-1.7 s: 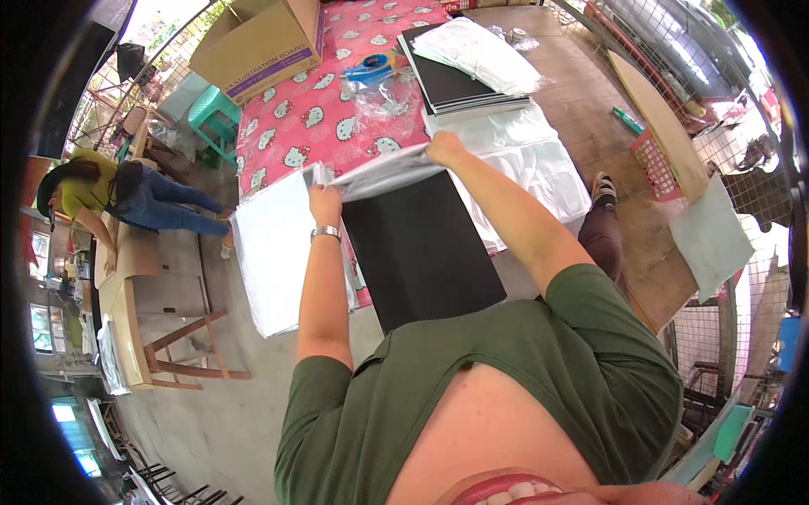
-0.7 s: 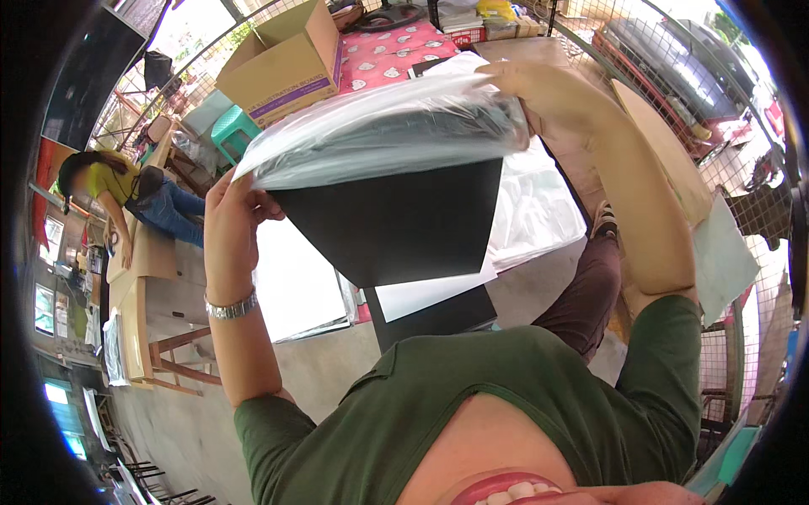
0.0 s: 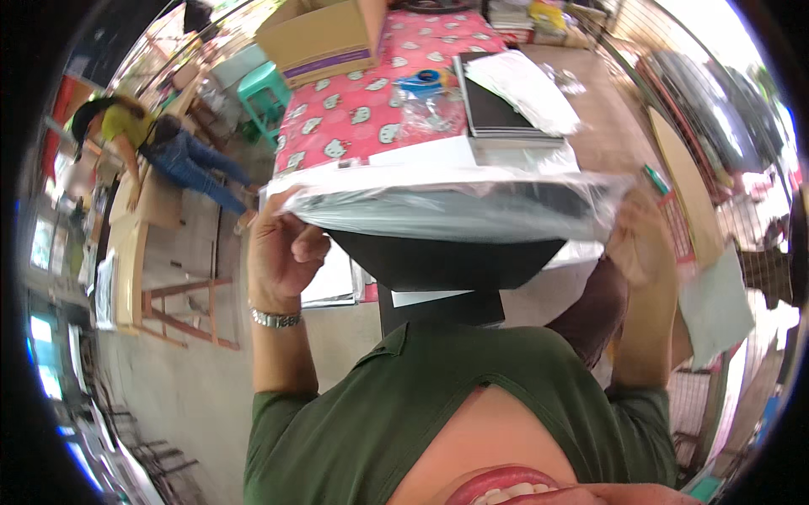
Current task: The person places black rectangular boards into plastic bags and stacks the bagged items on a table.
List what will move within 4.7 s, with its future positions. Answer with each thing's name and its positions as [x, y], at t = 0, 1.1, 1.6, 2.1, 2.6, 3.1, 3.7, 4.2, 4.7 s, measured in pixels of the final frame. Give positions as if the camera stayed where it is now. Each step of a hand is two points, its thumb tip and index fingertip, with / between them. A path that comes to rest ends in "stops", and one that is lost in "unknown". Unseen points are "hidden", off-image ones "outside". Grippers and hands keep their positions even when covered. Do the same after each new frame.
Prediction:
black and white board: [440, 240] [445, 354] [447, 363] [442, 357] [398, 188] [294, 232] [294, 235] [304, 238] [300, 241]
clear plastic bag: [442, 205] [444, 360] [447, 366] [442, 361] [396, 180] [294, 228] [294, 232] [304, 236] [300, 239]
clear plastic bag: [531, 158] [531, 158] [531, 158] [531, 158] [531, 158] [531, 158] [531, 158] [500, 211] [460, 238]
left hand: [285, 189]/[308, 191] [381, 272]/[388, 268] [381, 271]/[386, 267] [371, 299]/[374, 278] [360, 252]/[360, 248] [261, 269]/[260, 268] [290, 286]/[267, 272] [376, 256]/[363, 236] [299, 256]/[294, 239]
right hand: [621, 204]/[604, 178] [519, 272]/[516, 277] [517, 273]/[515, 272] [535, 317]/[525, 301] [478, 232]/[481, 217] [490, 239]/[489, 231] [522, 255]/[523, 248] [533, 214]/[529, 211] [555, 218]/[562, 221]

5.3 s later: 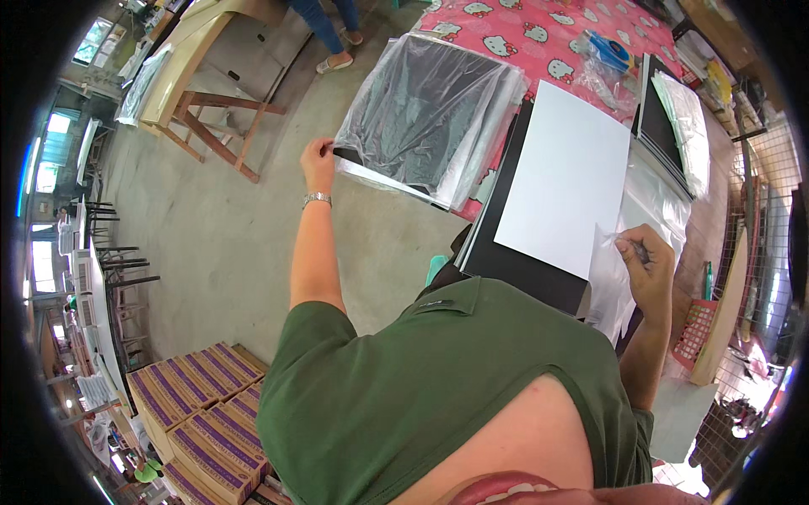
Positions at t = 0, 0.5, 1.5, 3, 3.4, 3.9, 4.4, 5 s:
clear plastic bag: [613, 280] [606, 272] [602, 258] [597, 283] [617, 268] [623, 237] [615, 202] [577, 164]
left hand: [328, 148]/[329, 141] [320, 152]/[321, 152] [576, 194]/[569, 195] [500, 242]/[497, 204] [607, 207]/[604, 200] [572, 115]/[580, 122] [537, 172]/[543, 176] [529, 98]/[541, 105]
right hand: [621, 239]/[627, 243] [611, 232]/[613, 232] [609, 211]/[613, 211] [579, 245]/[575, 238] [630, 223]/[626, 227] [646, 207]/[629, 189] [691, 172]/[686, 170] [633, 182]/[631, 190]

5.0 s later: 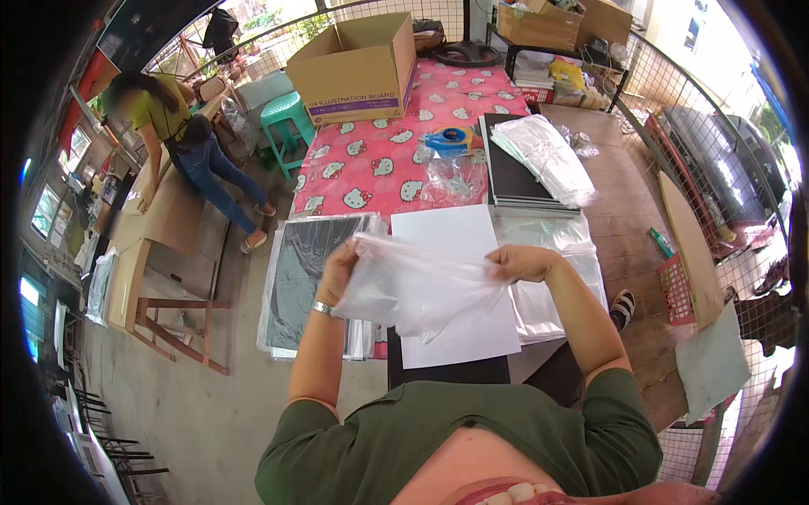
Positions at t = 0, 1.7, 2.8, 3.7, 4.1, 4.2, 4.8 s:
black and white board: [453, 288] [474, 426] [457, 410] [467, 400] [433, 283] [432, 305] [313, 283]
clear plastic bag: [417, 284] [525, 455] [444, 421] [466, 405] [428, 280] [429, 303] [310, 283]
left hand: [366, 251]/[380, 249] [321, 433]/[338, 426] [367, 349]/[374, 342] [377, 379]/[390, 359] [406, 339]/[401, 330] [396, 347]/[393, 341] [267, 327]/[268, 329]
right hand: [489, 255]/[491, 262] [595, 421]/[569, 398] [536, 342]/[522, 324] [543, 363]/[531, 344] [500, 322]/[500, 312] [493, 328]/[495, 319] [354, 335]/[356, 325]

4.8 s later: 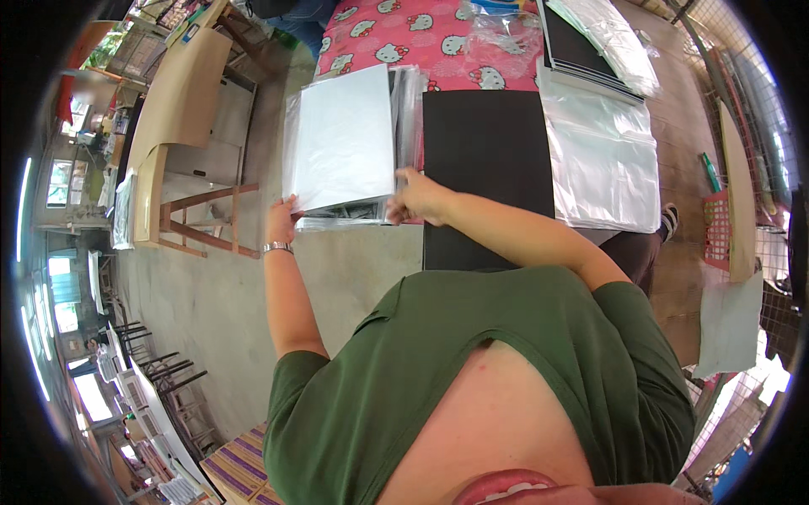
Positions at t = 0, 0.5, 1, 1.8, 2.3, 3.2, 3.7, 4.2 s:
clear plastic bag: [603, 162] [603, 162] [603, 162] [607, 159] [610, 160] [618, 170] [599, 255] [496, 207]
left hand: [294, 193]/[295, 196] [293, 200]/[288, 202] [316, 233]/[315, 213] [511, 172]/[521, 163] [570, 185]/[577, 182] [593, 225]/[597, 219] [561, 176]/[572, 184] [417, 129]/[447, 140]
right hand: [391, 194]/[393, 184] [573, 209]/[575, 198] [574, 205]/[576, 199] [580, 193]/[584, 188] [585, 200]/[596, 190] [625, 228]/[628, 223] [620, 193]/[599, 212] [600, 199]/[588, 196]

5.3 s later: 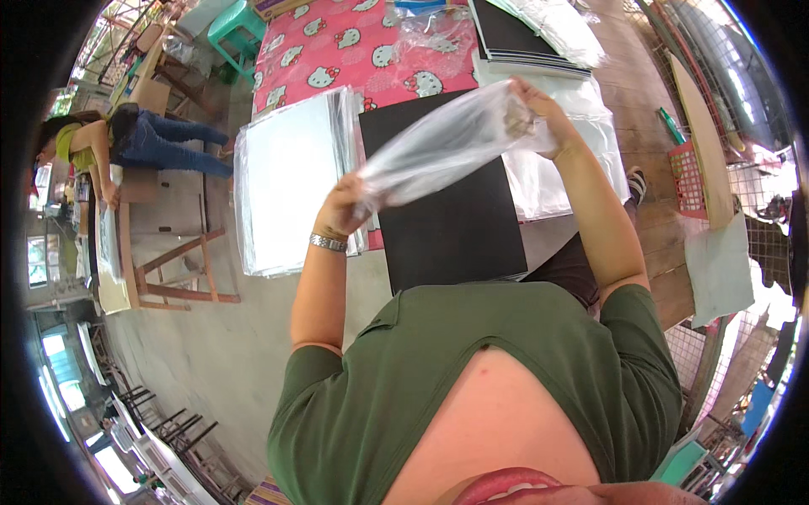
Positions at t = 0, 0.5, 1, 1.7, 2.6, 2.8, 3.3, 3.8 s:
black and white board: [445, 208] [441, 198] [452, 173] [462, 331] [458, 312] [452, 305] [445, 321] [457, 294]
clear plastic bag: [449, 141] [419, 107] [429, 74] [519, 410] [471, 349] [459, 320] [445, 325] [457, 298]
left hand: [363, 181]/[382, 168] [354, 115]/[356, 122] [352, 89]/[353, 99] [252, 383]/[263, 369] [313, 299]/[320, 302] [349, 234]/[353, 237] [374, 201]/[375, 200] [383, 237]/[388, 225]
right hand: [520, 92]/[512, 94] [479, 94]/[474, 86] [500, 48]/[497, 42] [632, 359]/[605, 298] [602, 289]/[576, 239] [558, 222]/[538, 203] [529, 195]/[520, 187] [532, 224]/[516, 214]

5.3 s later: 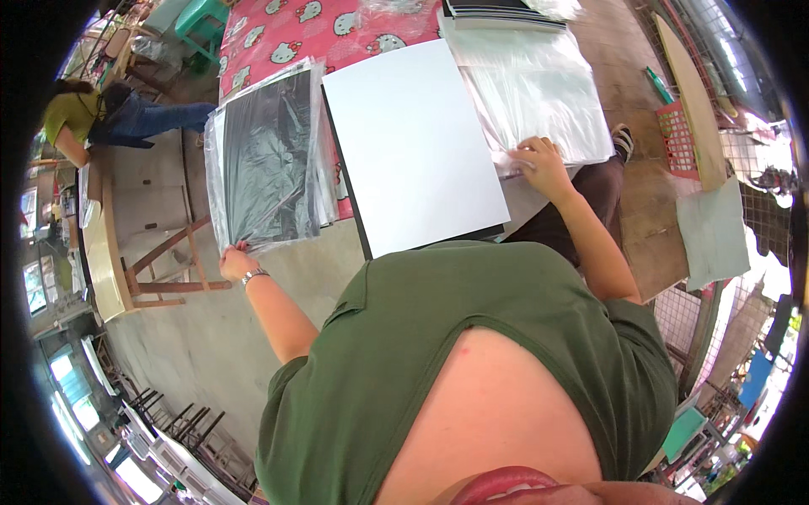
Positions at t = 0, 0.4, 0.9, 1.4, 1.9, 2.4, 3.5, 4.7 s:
black and white board: [415, 149] [415, 149] [415, 149] [415, 149] [415, 149] [415, 149] [406, 129] [472, 271]
clear plastic bag: [531, 95] [531, 98] [537, 142] [466, 174] [471, 166] [480, 138] [382, 53] [472, 282]
left hand: [231, 248]/[230, 248] [262, 196]/[251, 194] [496, 164]/[499, 156] [395, 133]/[408, 125] [371, 189]/[380, 172] [377, 174]/[384, 155] [277, 53]/[286, 68] [358, 218]/[360, 218]
right hand: [522, 163]/[518, 152] [534, 138]/[534, 132] [523, 135]/[531, 123] [469, 150]/[468, 159] [553, 72]/[534, 65] [521, 55]/[507, 45] outside/[458, 4] [519, 187]/[509, 183]

